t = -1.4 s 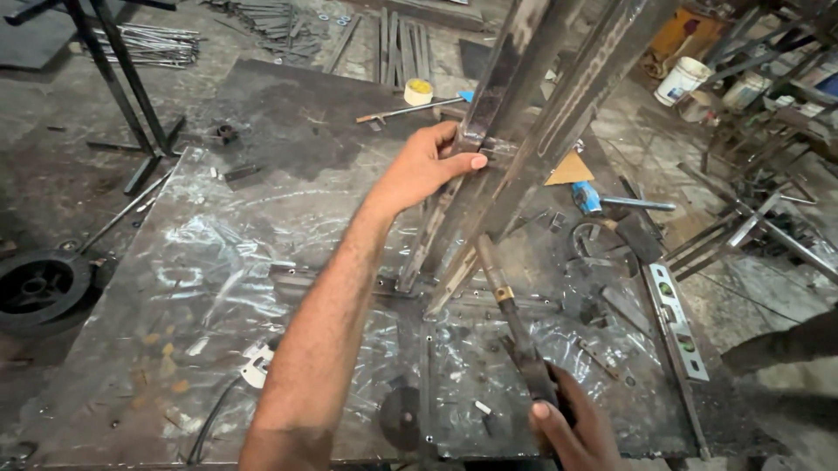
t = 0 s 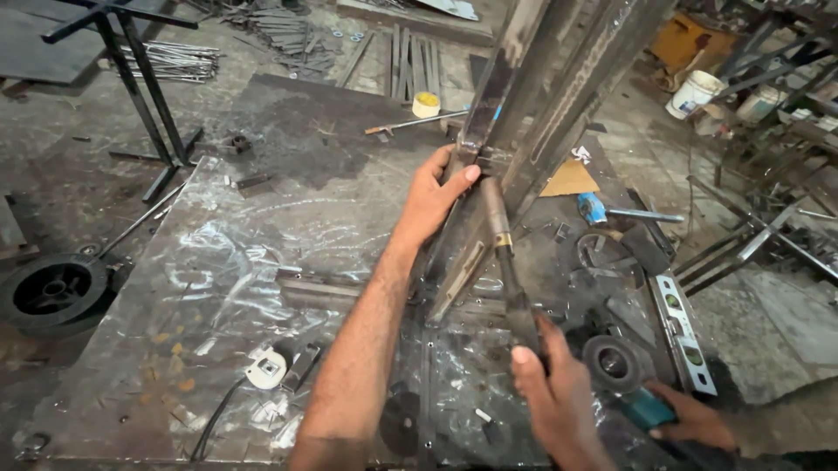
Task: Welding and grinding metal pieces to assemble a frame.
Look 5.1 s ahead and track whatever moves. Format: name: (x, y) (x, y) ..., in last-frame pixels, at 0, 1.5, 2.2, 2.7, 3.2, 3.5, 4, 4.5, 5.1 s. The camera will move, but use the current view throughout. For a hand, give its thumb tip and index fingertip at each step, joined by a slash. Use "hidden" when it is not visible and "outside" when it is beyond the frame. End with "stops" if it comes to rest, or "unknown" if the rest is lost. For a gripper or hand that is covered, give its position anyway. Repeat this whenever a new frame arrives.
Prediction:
MIG welding torch: (517, 304) (486, 307) (482, 308) (507, 350) (516, 345) (558, 300) (580, 274) (573, 277) (593, 280)
left hand: (475, 170)/(475, 149) (473, 170)/(469, 163) (469, 167)/(471, 150) (477, 168)/(473, 155) (483, 167)/(479, 156) (480, 165)/(476, 160) (479, 169)/(475, 169) (483, 168)/(477, 166) (484, 173)/(482, 168)
right hand: (517, 357)/(528, 320) (483, 347)/(501, 311) (477, 354)/(495, 313) (508, 396)/(524, 352) (521, 392)/(536, 350) (563, 343)/(558, 314) (604, 302)/(579, 314) (592, 295)/(563, 306) (622, 296)/(588, 319)

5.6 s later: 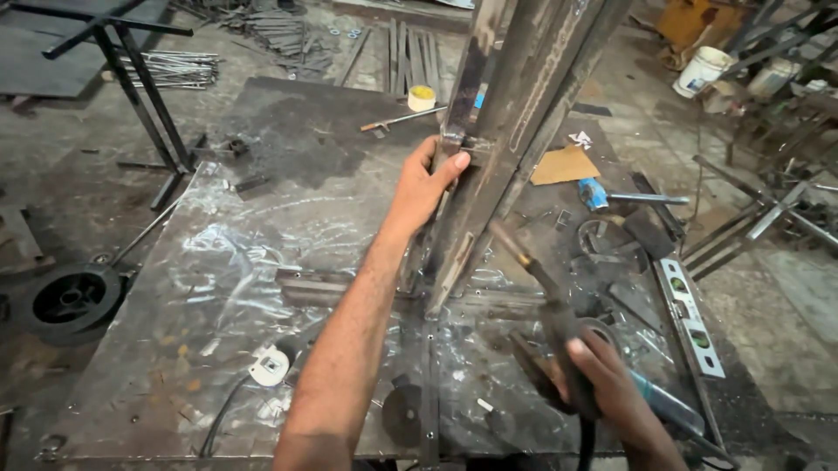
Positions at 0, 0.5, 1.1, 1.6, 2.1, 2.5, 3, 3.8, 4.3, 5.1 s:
MIG welding torch: (558, 314) (537, 261) (515, 267) (536, 256) (538, 273) (553, 327) (490, 287) (475, 277) (497, 339) (552, 309)
right hand: (575, 343)/(561, 358) (554, 273)/(530, 286) (529, 282)/(517, 296) (551, 274)/(533, 281) (554, 295)/(540, 308) (564, 363)/(551, 366) (489, 328)/(504, 295) (466, 315)/(489, 284) (493, 378)/(509, 341) (557, 340)/(544, 322)

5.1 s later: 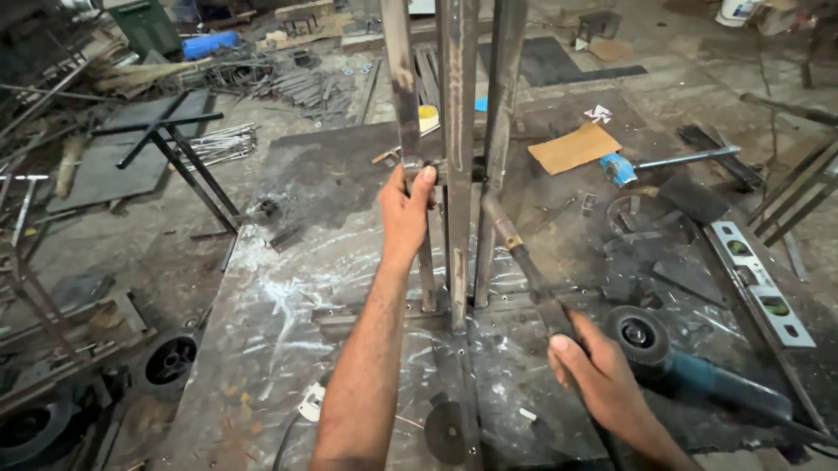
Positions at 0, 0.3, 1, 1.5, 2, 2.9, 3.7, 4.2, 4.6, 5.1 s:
MIG welding torch: (549, 307) (544, 245) (541, 168) (599, 234) (594, 317) (460, 307) (435, 300) stops
left hand: (430, 170)/(431, 174) (429, 170)/(430, 178) (431, 167)/(430, 172) (436, 184)/(434, 174) (431, 177)/(432, 176) (442, 367)/(442, 332) (457, 375)/(443, 322) stops
right hand: (557, 340)/(545, 322) (559, 277)/(546, 252) (560, 176)/(567, 206) (634, 264)/(619, 274) (617, 352)/(609, 346) (476, 348)/(482, 317) (453, 327)/(469, 302) (453, 327)/(468, 303) (451, 328)/(463, 304) (452, 325)/(467, 298)

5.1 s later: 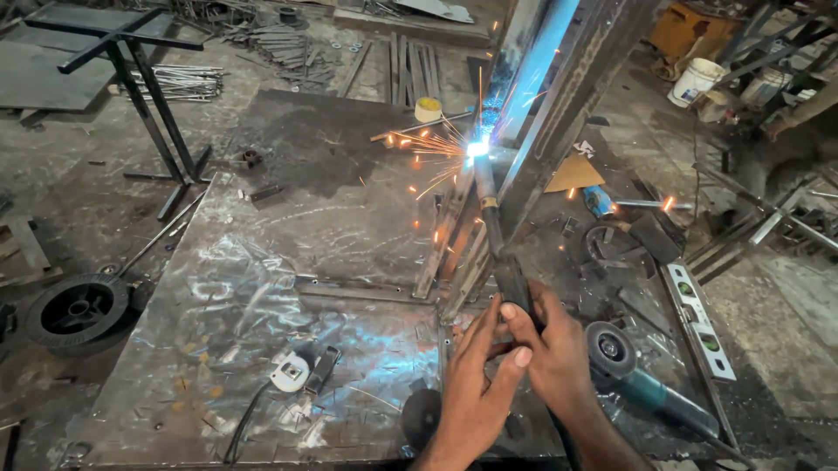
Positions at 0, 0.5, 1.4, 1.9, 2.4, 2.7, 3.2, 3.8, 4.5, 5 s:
MIG welding torch: (508, 275) (491, 315) (612, 343) (549, 376) (761, 422) (742, 299) (724, 320) (719, 313) stops
short square steel tube piece: hidden hidden hidden hidden hidden hidden hidden (675, 298) (594, 316) (584, 298)
left hand: (524, 351)/(497, 301) (516, 381)/(478, 322) (598, 450)/(566, 402) (605, 454)/(577, 406) (555, 453)/(536, 416) (567, 453)/(544, 416) (567, 453)/(551, 415) (572, 430)/(558, 394) (609, 335)/(594, 299) (595, 312)/(577, 283)
right hand: (509, 306)/(518, 284) (499, 347)/(492, 316) (618, 365)/(625, 382) (557, 396)/(566, 371) (769, 451)/(780, 418) (769, 310)/(762, 305) (729, 341)/(753, 318) (677, 316)/(672, 294) (603, 326)/(592, 305) (592, 323)/(606, 285)

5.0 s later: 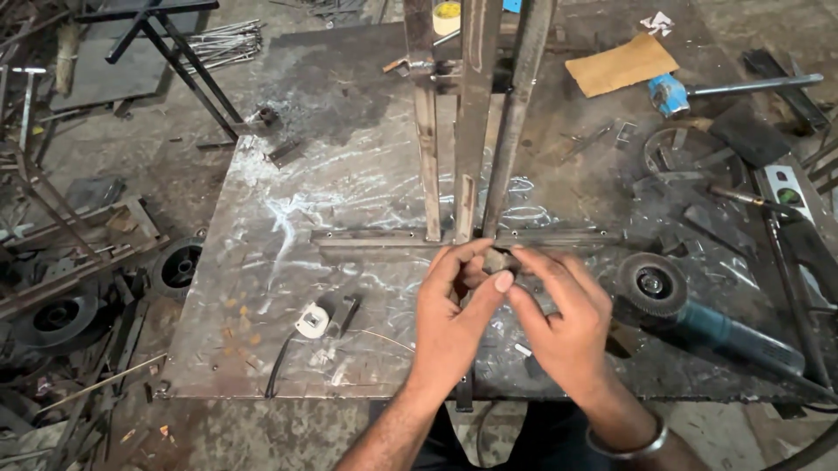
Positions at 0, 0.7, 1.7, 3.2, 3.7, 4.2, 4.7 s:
teal angle grinder: (700, 322) (700, 322) (667, 316) hidden (769, 295) (693, 311) (590, 354)
short square steel tube piece: (496, 260) (493, 291) (506, 381) hidden hidden (493, 274) (476, 272)
left hand: (504, 278)/(492, 243) (505, 312)/(498, 275) (499, 379)/(505, 371) unknown
right hand: (509, 288)/(520, 245) (501, 313)/(512, 279) (650, 338)/(685, 330) unknown

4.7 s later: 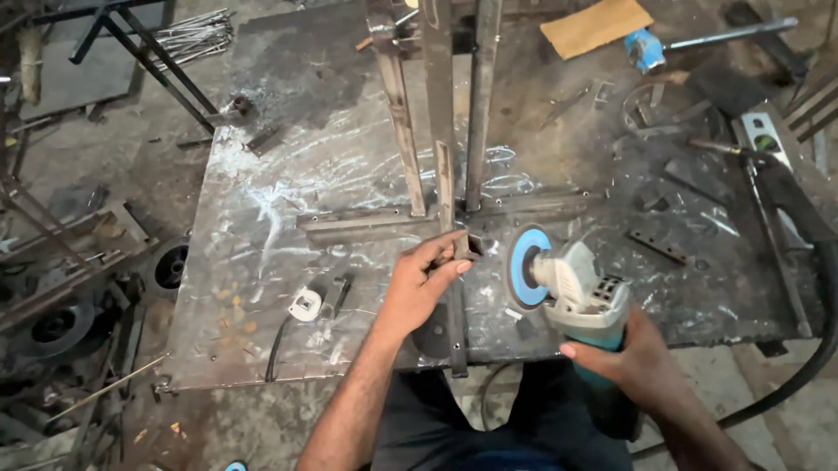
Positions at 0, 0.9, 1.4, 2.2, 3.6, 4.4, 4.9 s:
teal angle grinder: (589, 321) (567, 331) (568, 335) (569, 325) (563, 336) (573, 326) (566, 332)
short square steel tube piece: (467, 247) (475, 267) (474, 267) (469, 277) stops
left hand: (464, 266)/(463, 236) (475, 284)/(477, 250) (477, 287)/(476, 252) (466, 295)/(469, 260) (461, 280)/(453, 288) (462, 276)/(465, 273) (454, 270)/(460, 286)
right hand: (568, 351)/(577, 305) (551, 371)/(563, 297) (555, 373)/(570, 307) (560, 368)/(572, 301) (546, 377)/(580, 304) (556, 368)/(592, 296) (547, 374)/(586, 306)

